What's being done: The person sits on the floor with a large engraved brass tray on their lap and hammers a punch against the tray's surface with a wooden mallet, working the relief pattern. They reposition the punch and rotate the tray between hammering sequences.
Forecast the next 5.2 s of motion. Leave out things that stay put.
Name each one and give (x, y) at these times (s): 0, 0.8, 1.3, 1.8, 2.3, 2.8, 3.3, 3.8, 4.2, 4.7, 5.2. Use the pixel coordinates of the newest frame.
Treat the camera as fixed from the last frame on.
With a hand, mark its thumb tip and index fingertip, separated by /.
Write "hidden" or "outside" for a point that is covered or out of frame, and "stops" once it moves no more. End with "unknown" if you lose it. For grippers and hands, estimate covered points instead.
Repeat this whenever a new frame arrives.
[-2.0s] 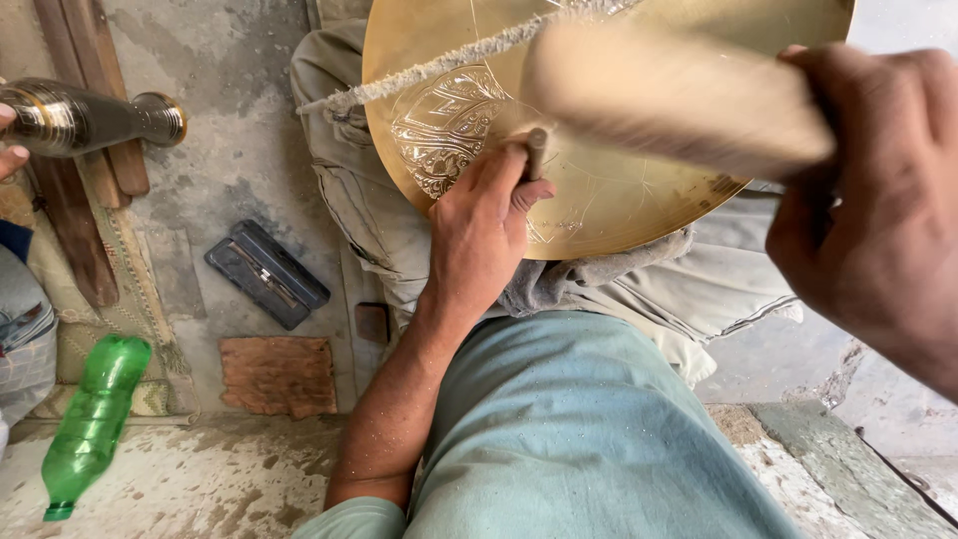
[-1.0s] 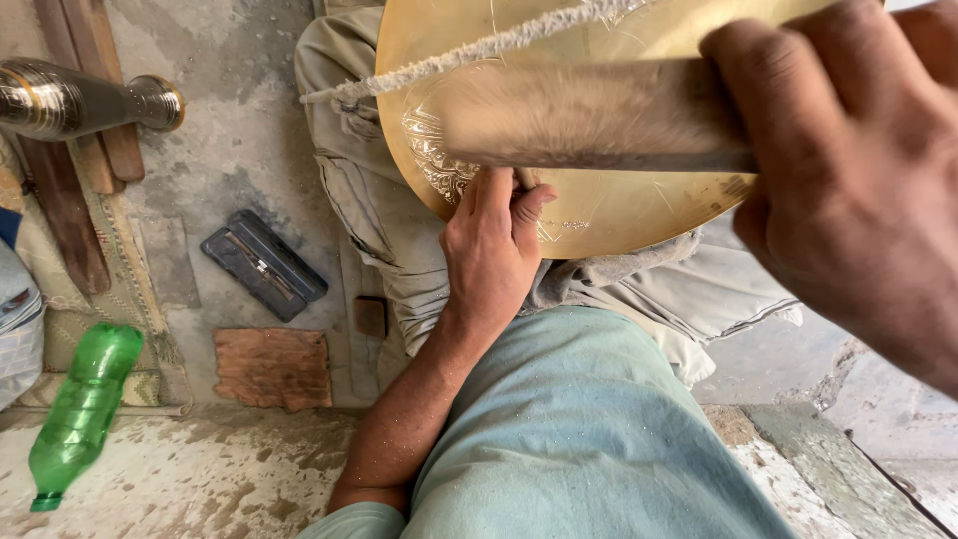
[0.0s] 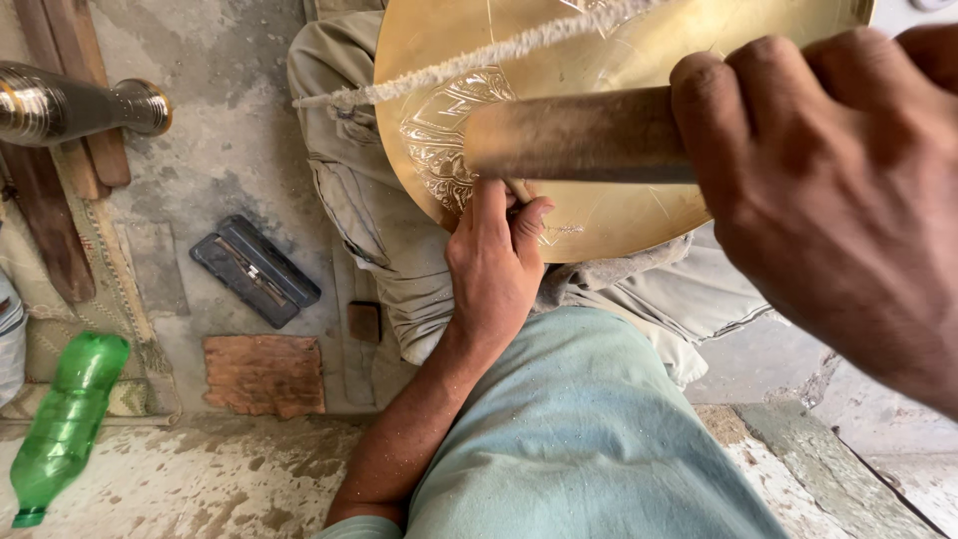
wooden mallet: (659, 135) (631, 109) (926, 184) (905, 245) (949, 173) (739, 31) outside outside (667, 18) (674, 56) (642, 86)
metal punch: (519, 192) (523, 190) (506, 140) (504, 130) (519, 135) (544, 131) (541, 119) (538, 132) (534, 143) (542, 174) hidden
left hand: (550, 199)/(516, 183) (557, 205)/(527, 199) (533, 164)/(510, 146) (533, 148)/(509, 105) (555, 143)/(527, 119) (573, 132)/(548, 115) (578, 123)/(550, 118) (574, 134)/(552, 130) (573, 145)/(555, 147) (579, 158)/(564, 154) (581, 165)/(572, 156)
right hand: (716, 149)/(706, 69) (729, 149)/(705, 54) (855, 237)/(928, 174) (810, 261)/(870, 230) (836, 214)/(917, 159) (868, 34)/outside outside outside (801, 21)/outside (748, 15)/outside (798, 10)/outside

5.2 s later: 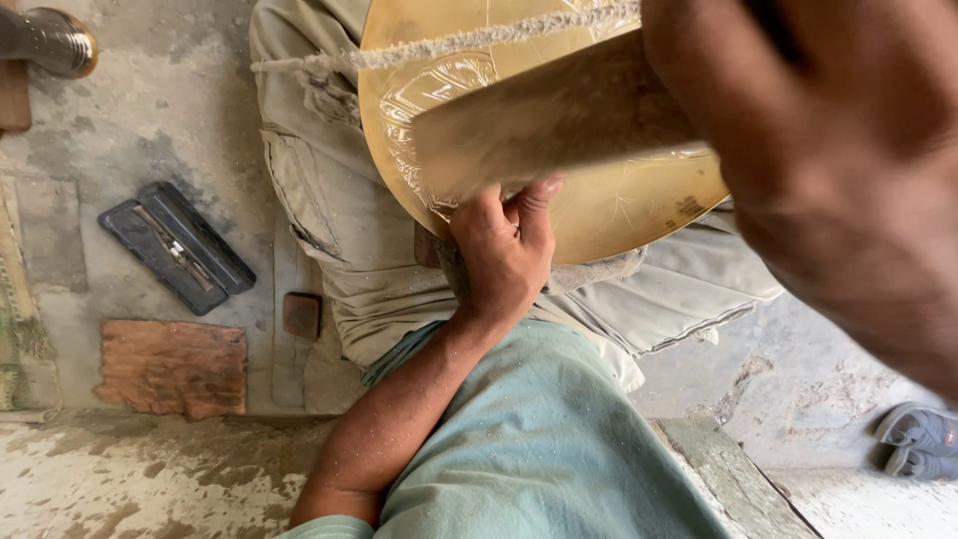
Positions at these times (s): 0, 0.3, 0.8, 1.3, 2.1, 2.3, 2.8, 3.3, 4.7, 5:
wooden mallet: (621, 99) (581, 124) (574, 134) (629, 135) (620, 172) (641, 152) (643, 179) (682, 162) (755, 250) (863, 203)
left hand: (547, 175)/(538, 166) (547, 180)/(548, 171) (539, 204)/(538, 197) (566, 196)/(552, 210) (576, 215)/(555, 227) (578, 199)/(568, 192) (585, 209)/(574, 216) (560, 206)/(545, 192) (556, 139)/(548, 82) (559, 141)/(555, 86)
right hand: (761, 50)/outside (752, 68)/(701, 22) (708, 112)/(687, 55) (695, 133)/(681, 54) (737, 148)/(709, 68) (736, 129)/(727, 66) (718, 122)/(708, 66) (766, 153)/(759, 78) (712, 242)/(721, 248) (771, 216)/(810, 185)

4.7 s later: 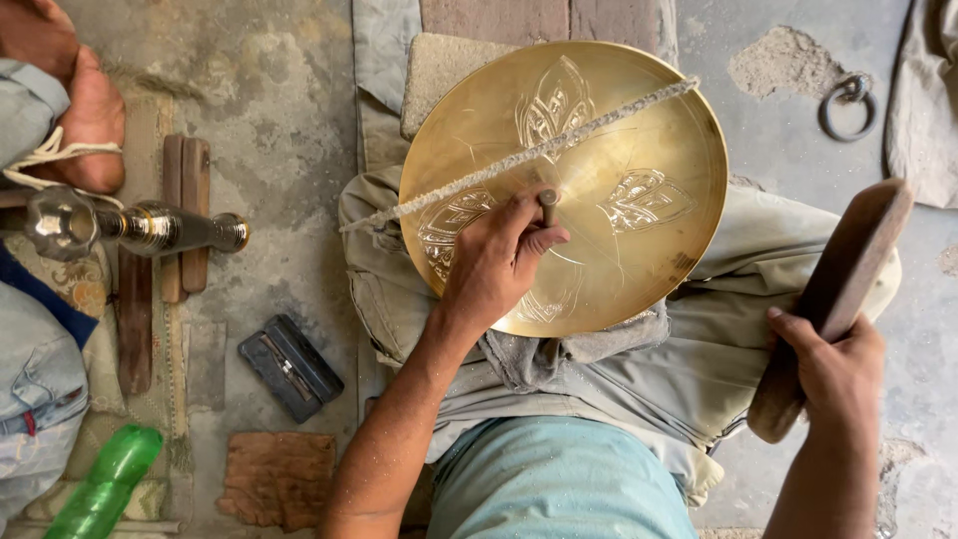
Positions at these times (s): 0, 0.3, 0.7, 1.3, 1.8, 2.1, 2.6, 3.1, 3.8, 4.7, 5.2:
wooden mallet: (828, 307) (891, 237) (697, 179) (720, 159) (719, 165) (719, 154) (696, 162) (679, 165) (668, 189) (664, 218) (657, 222)
metal punch: (548, 208) (558, 204) (558, 214) (559, 219) (557, 228) (552, 229) (546, 239) (544, 252) hidden hidden hidden
left hand: (569, 232)/(552, 191) (572, 234)/(558, 192) (577, 239)/(558, 206) (576, 242)/(557, 206) (577, 246)/(558, 215) (573, 248)/(553, 221) (568, 251)/(548, 229) (569, 258)/(547, 239) (568, 270)/(553, 256) (558, 280)/(543, 277) (572, 285)/(547, 284)
right hand: (775, 305)/(789, 310) (800, 265)/(829, 230) (753, 178)/(743, 134) (777, 176)/(755, 116) (797, 171)/(759, 109) (756, 185)/(746, 119) (752, 168)/(724, 104) (737, 171)/(694, 109) (759, 186)/(687, 127) (742, 213)/(687, 165) (764, 251)/(698, 177)

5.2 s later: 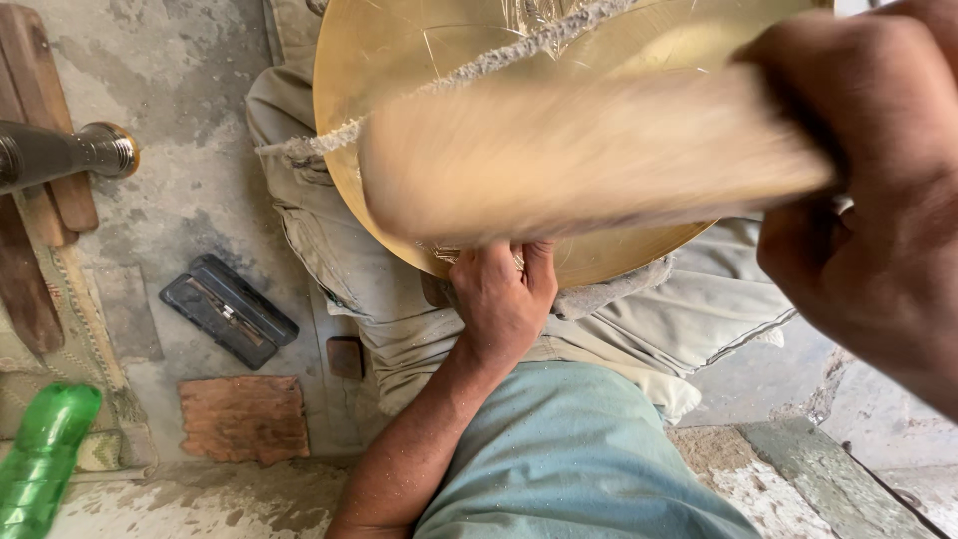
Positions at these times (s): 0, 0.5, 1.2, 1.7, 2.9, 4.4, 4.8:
wooden mallet: (681, 144) (850, 163) (870, 149) (851, 130) (771, 193) (857, 241) (866, 155)
metal punch: hidden (526, 140) (543, 145) (553, 153) (570, 187) (472, 174) (506, 175)
left hand: (559, 214)/(528, 213) (549, 172)/(531, 109) (557, 178)/(549, 116) (564, 189)/(561, 133) (557, 216)/(577, 166) (516, 194)/(483, 162) (533, 190)/(517, 154)
right hand: (814, 184)/(755, 82) (799, 242)/(830, 161) (808, 181)/(816, 100) (780, 187)/(793, 124) (788, 240)/(807, 173) (769, 286)/(800, 216) (784, 232)/(808, 138)

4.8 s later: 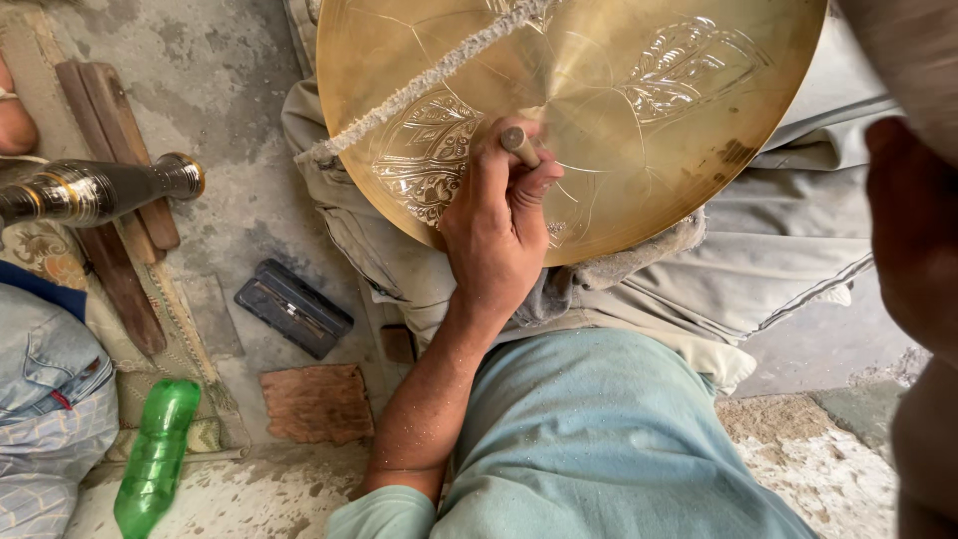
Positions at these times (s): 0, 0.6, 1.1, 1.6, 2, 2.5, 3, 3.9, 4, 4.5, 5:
wooden mallet: (921, 75) (706, 82) (664, 94) (636, 90) (622, 123) (663, 132) (843, 77) (797, 152) (817, 168) (749, 192) (767, 218)
metal punch: (524, 151) (522, 154) (534, 168) hidden hidden hidden (478, 129) (575, 153) (579, 153) (583, 174) (601, 178)
left hand: (552, 163)/(532, 128) (556, 165)/(531, 155) (563, 168)/(537, 171) (566, 177)/(540, 172) (566, 186)/(534, 180) (568, 190)/(540, 184) (523, 148)/(493, 135) (571, 180)/(575, 133) (572, 183)/(583, 135) (572, 189)/(599, 142) (576, 203)/(608, 155)
right hand: (832, 174)/(846, 66) (776, 125)/(700, 13) (790, 109)/(694, 6) (764, 115)/(712, 36) (787, 132)/(729, 44) (762, 129)/(703, 54) (832, 144)/(903, 68) (755, 189)/(831, 143) (757, 213)/(832, 171) (776, 232)/(807, 184) (753, 250)/(807, 206)

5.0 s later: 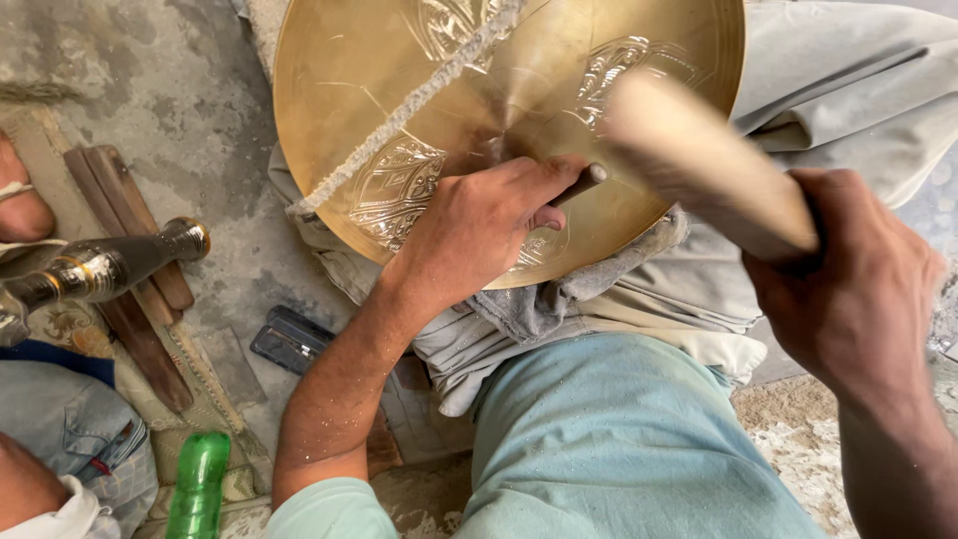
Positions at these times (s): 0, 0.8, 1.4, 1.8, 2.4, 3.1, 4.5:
wooden mallet: (748, 202) (901, 144) (776, 112) (797, 133) (810, 158) (893, 151) (787, 184)
metal punch: (578, 186) (527, 186) (564, 177) (587, 178) (612, 180) (619, 182) (601, 186)
left hand: (558, 213)/(580, 163) (561, 204)/(526, 167) (583, 206)/(561, 155) (599, 207)/(587, 155) (607, 205)/(618, 149) (611, 217)/(621, 162) (591, 215)/(599, 169)
right hand: (741, 235)/(785, 185) (809, 203)/(850, 122) (876, 129)/(814, 48) (864, 168)/(839, 83) (873, 187)/(854, 107) (879, 211)/(938, 113) (839, 217)/(836, 141)

